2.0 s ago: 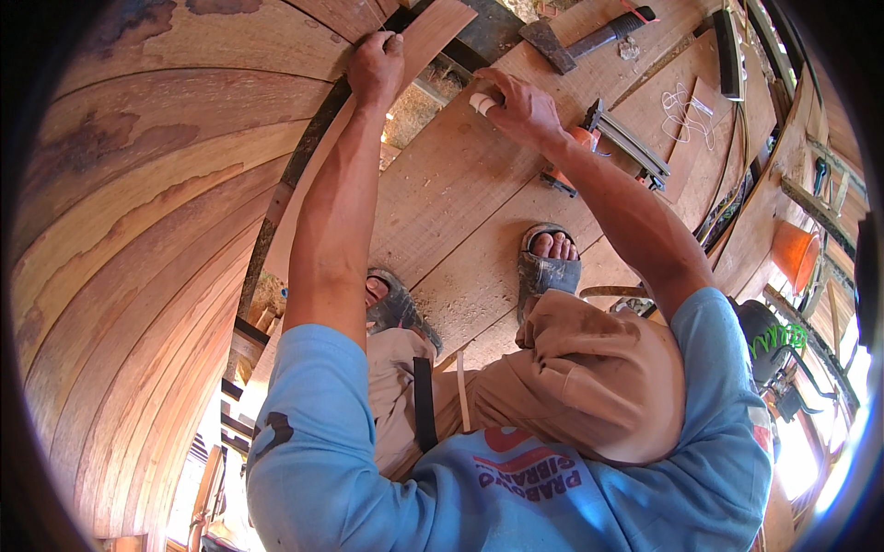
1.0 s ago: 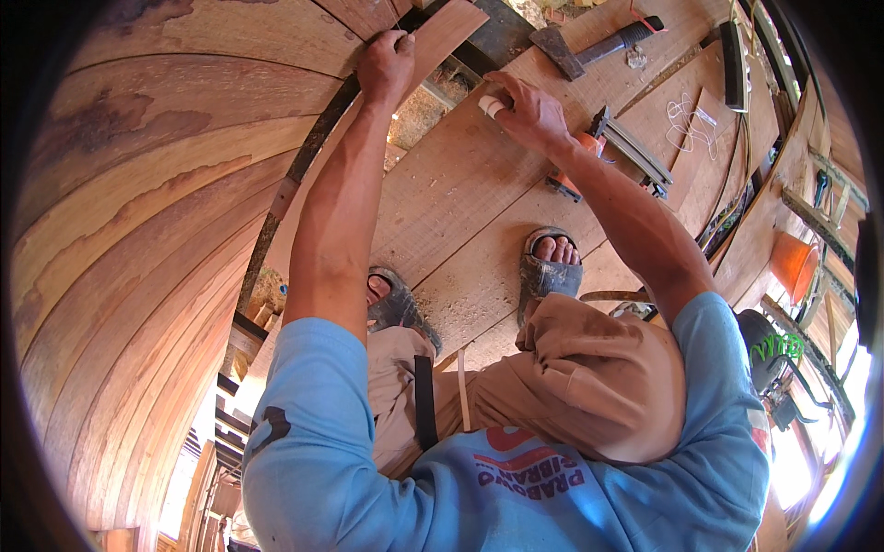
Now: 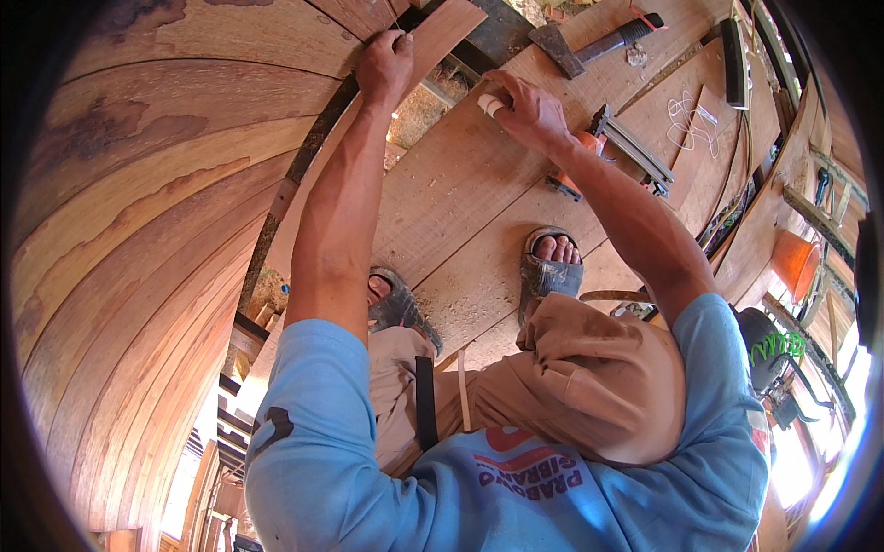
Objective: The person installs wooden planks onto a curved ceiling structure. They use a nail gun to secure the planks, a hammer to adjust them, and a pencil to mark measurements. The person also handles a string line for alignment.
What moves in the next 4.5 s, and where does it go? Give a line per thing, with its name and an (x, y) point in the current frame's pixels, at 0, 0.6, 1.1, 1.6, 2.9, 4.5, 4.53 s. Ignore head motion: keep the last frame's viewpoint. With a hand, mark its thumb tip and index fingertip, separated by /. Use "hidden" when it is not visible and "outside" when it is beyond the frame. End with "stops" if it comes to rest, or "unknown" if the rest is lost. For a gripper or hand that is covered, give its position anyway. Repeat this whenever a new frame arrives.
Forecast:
left hand: (411, 34)/(401, 32) (410, 36)/(401, 33) (411, 34)/(405, 29) (412, 35)/(406, 29) (412, 37)/(402, 30) (297, 223)/(278, 209) (296, 222)/(278, 208)
right hand: (491, 105)/(490, 75) (487, 104)/(490, 75) (492, 105)/(491, 76) (487, 103)/(490, 77) (498, 107)/(491, 75) (602, 191)/(609, 140) (601, 193)/(606, 140)

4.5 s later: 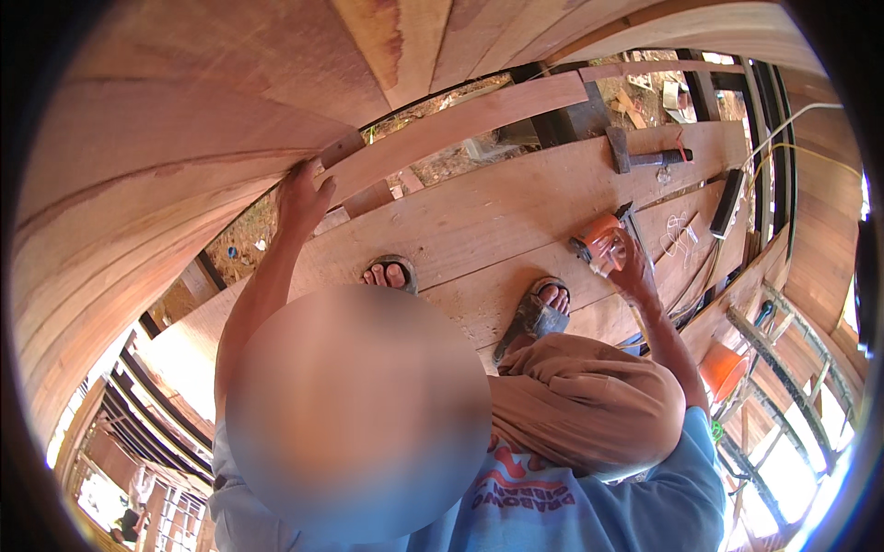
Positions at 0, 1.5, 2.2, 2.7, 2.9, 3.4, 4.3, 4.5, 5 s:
orange pneumatic nail gun: (609, 243) (611, 242) (619, 238) (447, 173) (395, 162) (379, 166) (379, 173) (377, 181) (379, 183)
left hand: (331, 178)/(320, 156) (330, 173)/(319, 165) (332, 169)/(320, 164) (337, 162)/(326, 164) (343, 160)/(331, 162) (346, 158)/(334, 154) (343, 159)/(332, 149) (346, 155)/(339, 140) (341, 155)/(334, 142)
right hand: (601, 266)/(620, 228) (601, 277)/(619, 237) (600, 256)/(613, 247) (434, 194)/(452, 185) (381, 180)/(407, 176) (357, 187)/(386, 173) (361, 191)/(386, 188) (361, 200)/(384, 196) (360, 204)/(386, 196)

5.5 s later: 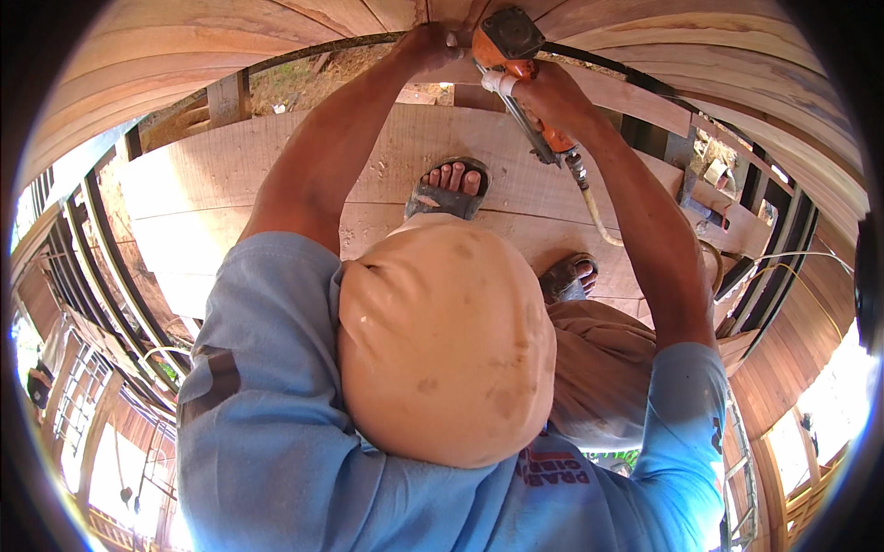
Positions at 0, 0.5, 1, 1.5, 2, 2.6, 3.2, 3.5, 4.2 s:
orange pneumatic nail gun: (521, 77) (532, 79) (545, 93) (595, 138) (627, 190) (618, 237) (604, 236) (610, 239) (610, 239)
left hand: (461, 51)/(462, 31) (460, 53)/(456, 38) (457, 53)/(456, 38) (454, 53)/(439, 49) (443, 55)/(430, 48) (557, 81)/(553, 64) (621, 92)/(621, 67) (631, 92)/(629, 70) (685, 221)/(686, 208)
right hand: (487, 81)/(505, 91) (501, 80)/(515, 92) (516, 98)/(530, 106) (568, 155)/(582, 138) (612, 207)/(626, 190) (608, 255)/(630, 227) (591, 262)/(617, 229) (613, 258)/(633, 237) (752, 402)/(765, 386)

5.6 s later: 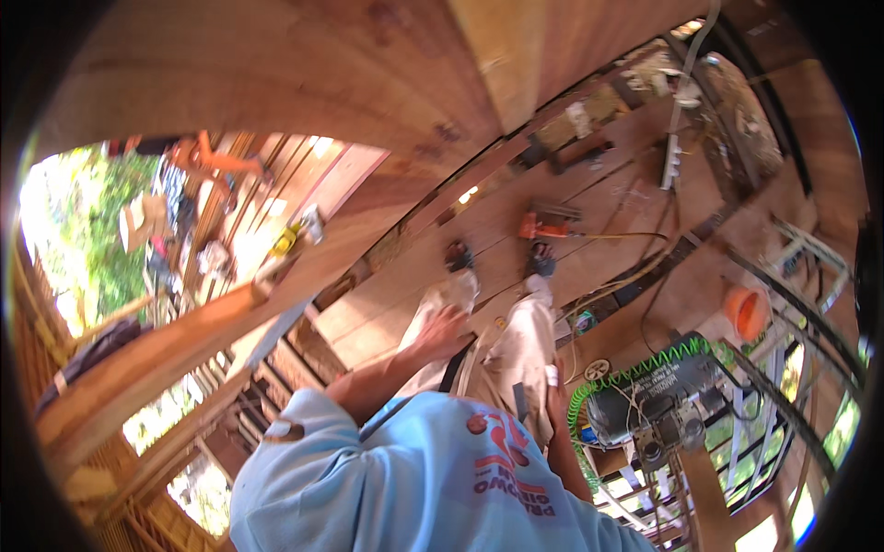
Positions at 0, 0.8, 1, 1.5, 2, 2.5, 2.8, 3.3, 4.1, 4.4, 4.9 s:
left hand: (471, 337)/(470, 314) (427, 338)/(427, 336) (450, 342)/(449, 333) (434, 350)/(430, 331) (562, 287)/(555, 262) (486, 311)/(482, 295) (480, 322)/(471, 308) (465, 337)/(458, 309) (502, 323)/(497, 306) (559, 395)/(563, 388) (547, 394)/(548, 388)
right hand: (553, 370)/(546, 364) (520, 349)/(519, 339) (504, 353)/(503, 344) (524, 382)/(516, 370) (750, 408)/(747, 355) (715, 467)/(722, 404) (665, 334)/(662, 305) (544, 349)/(536, 338) (562, 403)/(560, 398) (565, 424)/(556, 431) (561, 416)/(551, 414)

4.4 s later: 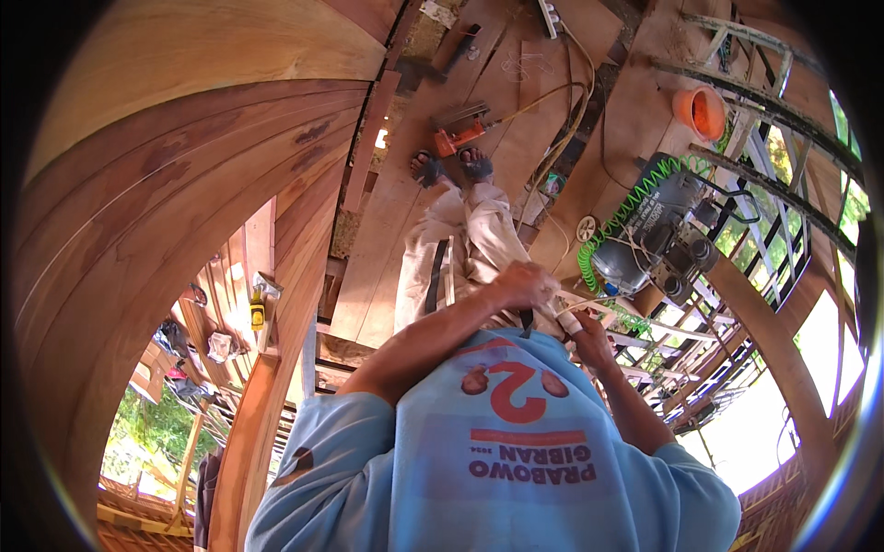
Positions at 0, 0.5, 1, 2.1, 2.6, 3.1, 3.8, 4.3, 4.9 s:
red pencil: hidden hidden hidden (609, 217) (476, 110) (392, 78) (394, 98) (402, 94) (402, 74)
left hand: (546, 294)/(548, 284) (535, 299)/(535, 291) (534, 290)/(533, 278) (605, 230)/(605, 216) (468, 140)/(463, 128) (376, 118)/(366, 112) (399, 108)/(401, 111) (404, 104)/(407, 112) (397, 130)/(392, 127)
right hand: (564, 319)/(561, 325) (555, 315)/(550, 313) (555, 310)/(561, 322) (630, 215)/(624, 212) (470, 114)/(467, 115) (386, 75)/(388, 79) (385, 93)/(393, 98) (399, 85)/(405, 87) (388, 86)/(385, 86)

